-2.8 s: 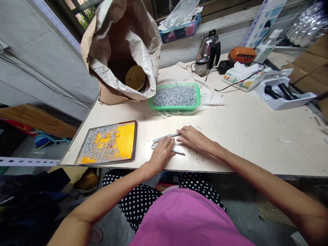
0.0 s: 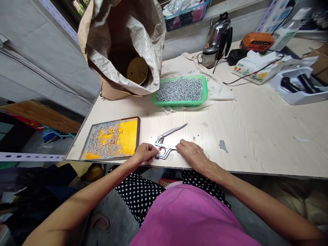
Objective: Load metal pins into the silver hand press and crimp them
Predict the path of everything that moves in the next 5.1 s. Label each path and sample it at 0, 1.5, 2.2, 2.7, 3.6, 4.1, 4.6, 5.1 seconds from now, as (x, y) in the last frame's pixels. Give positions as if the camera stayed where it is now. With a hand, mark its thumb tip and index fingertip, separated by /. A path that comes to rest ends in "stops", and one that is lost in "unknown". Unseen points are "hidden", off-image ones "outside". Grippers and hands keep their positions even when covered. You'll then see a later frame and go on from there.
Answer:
silver hand press: (168, 145) (172, 145) (174, 140) (166, 142) (169, 146) stops
left hand: (161, 151)/(157, 155) (175, 151)/(176, 138) (177, 148)/(177, 136) (194, 167)/(191, 149) (120, 128)/(124, 128) (122, 124)/(125, 125) (124, 124)/(125, 124) (121, 125)/(124, 126)
right hand: (180, 149)/(179, 152) (180, 151)/(178, 136) (180, 138)/(179, 131) (180, 125)/(180, 125) (155, 148)/(155, 151) (172, 87)/(170, 78) (179, 142)/(173, 141) (181, 149)/(175, 149)

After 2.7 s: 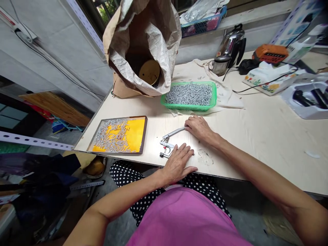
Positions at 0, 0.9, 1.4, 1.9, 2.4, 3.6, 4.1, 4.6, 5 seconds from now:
left hand: (197, 169)/(196, 152) (128, 125)/(131, 125) (130, 121)/(132, 123) (132, 121)/(132, 121) (129, 122)/(131, 123) (168, 150)/(163, 153) (170, 154)/(166, 154) (169, 156)/(165, 156) (167, 156)/(165, 158)
right hand: (186, 127)/(186, 127) (160, 147)/(160, 150) (183, 89)/(182, 81) (184, 143)/(179, 142) (186, 150)/(180, 150) (187, 151)/(182, 149) (183, 154)/(182, 148) (181, 156)/(180, 134) (182, 153)/(182, 140)

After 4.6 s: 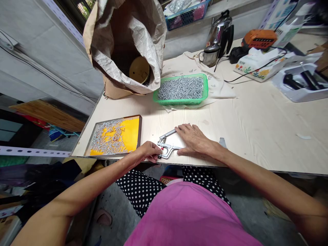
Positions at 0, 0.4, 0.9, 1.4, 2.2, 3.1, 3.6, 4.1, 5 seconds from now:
silver hand press: (170, 143) (169, 145) (175, 142) (179, 144) (170, 145) (166, 149) stops
small metal pin: (161, 152) (161, 153) hidden hidden hidden (156, 122) hidden hidden hidden
left hand: (165, 153)/(162, 154) (163, 153)/(161, 155) (177, 150)/(177, 132) (182, 147)/(179, 144) (192, 167)/(189, 150) (125, 125)/(128, 123) (132, 122)/(132, 122) (135, 149)/(139, 141) (121, 139)/(121, 133)
right hand: (177, 152)/(175, 130) (177, 149)/(177, 136) (182, 152)/(180, 134) (185, 147)/(187, 144) (182, 130)/(183, 130) (156, 122)/(156, 122) (169, 94)/(169, 88) (173, 114)/(172, 113) (178, 133)/(177, 132)

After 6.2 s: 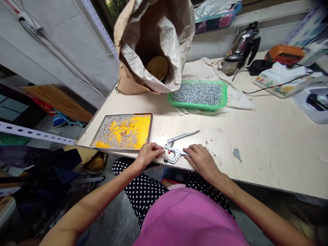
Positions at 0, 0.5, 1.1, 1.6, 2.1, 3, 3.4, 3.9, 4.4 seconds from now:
silver hand press: (177, 148) (177, 146) (178, 148) (178, 147) (178, 146) (180, 148) (179, 148) (186, 149) (191, 148)
small metal pin: (164, 150) (162, 150) (169, 154) (168, 155) (169, 155) (169, 156) (169, 157) hidden hidden
left hand: (165, 152)/(163, 152) (162, 151)/(162, 151) (172, 151)/(168, 153) (171, 153)/(168, 156) (172, 154)/(168, 156) (172, 157)/(169, 159) (173, 157)/(168, 159) (186, 158)/(190, 143) (193, 153)/(191, 146)
right hand: (186, 155)/(183, 150) (185, 154)/(182, 150) (184, 154)/(183, 151) (184, 153)/(183, 151) (185, 152)/(184, 153) (186, 157)/(185, 136) (188, 157)/(187, 137) (191, 157)/(191, 145) (197, 152)/(197, 149)

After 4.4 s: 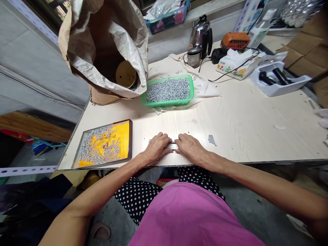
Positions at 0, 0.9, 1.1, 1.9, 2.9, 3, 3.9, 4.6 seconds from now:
silver hand press: (170, 146) (159, 146) (157, 147) (153, 149) (160, 145) (160, 145) (159, 148) (167, 145)
left hand: (174, 150)/(171, 144) (186, 169)/(185, 157) (188, 171)/(184, 154) (116, 142)/(119, 146) (152, 153)/(149, 155) (154, 154)/(149, 156) (153, 157)/(148, 162) (171, 150)/(169, 142)
right hand: (177, 148)/(177, 145) (175, 128)/(176, 129) (164, 134)/(162, 134) (156, 97)/(154, 93) (170, 151)/(169, 152) (170, 151)/(170, 152) (168, 151)/(165, 138) (174, 149)/(172, 142)

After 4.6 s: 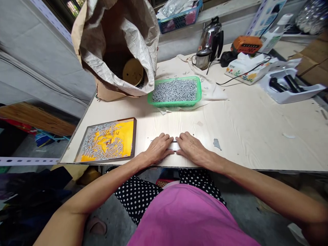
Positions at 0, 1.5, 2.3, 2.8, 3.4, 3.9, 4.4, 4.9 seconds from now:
silver hand press: (171, 146) (159, 149) (159, 149) (159, 149) (163, 146) stops
left hand: (175, 150)/(173, 142) (164, 177)/(165, 174) (117, 143)/(119, 144) (116, 139)/(117, 141) (157, 155)/(155, 158) (159, 156)/(155, 159) (160, 157)/(155, 160) (158, 156)/(153, 161)
right hand: (178, 150)/(177, 143) (147, 155)/(149, 156) (163, 123)/(162, 122) (167, 154)/(168, 155) (173, 150)/(173, 152) (175, 149)/(174, 152) (173, 152)/(168, 129) (172, 149)/(168, 136)

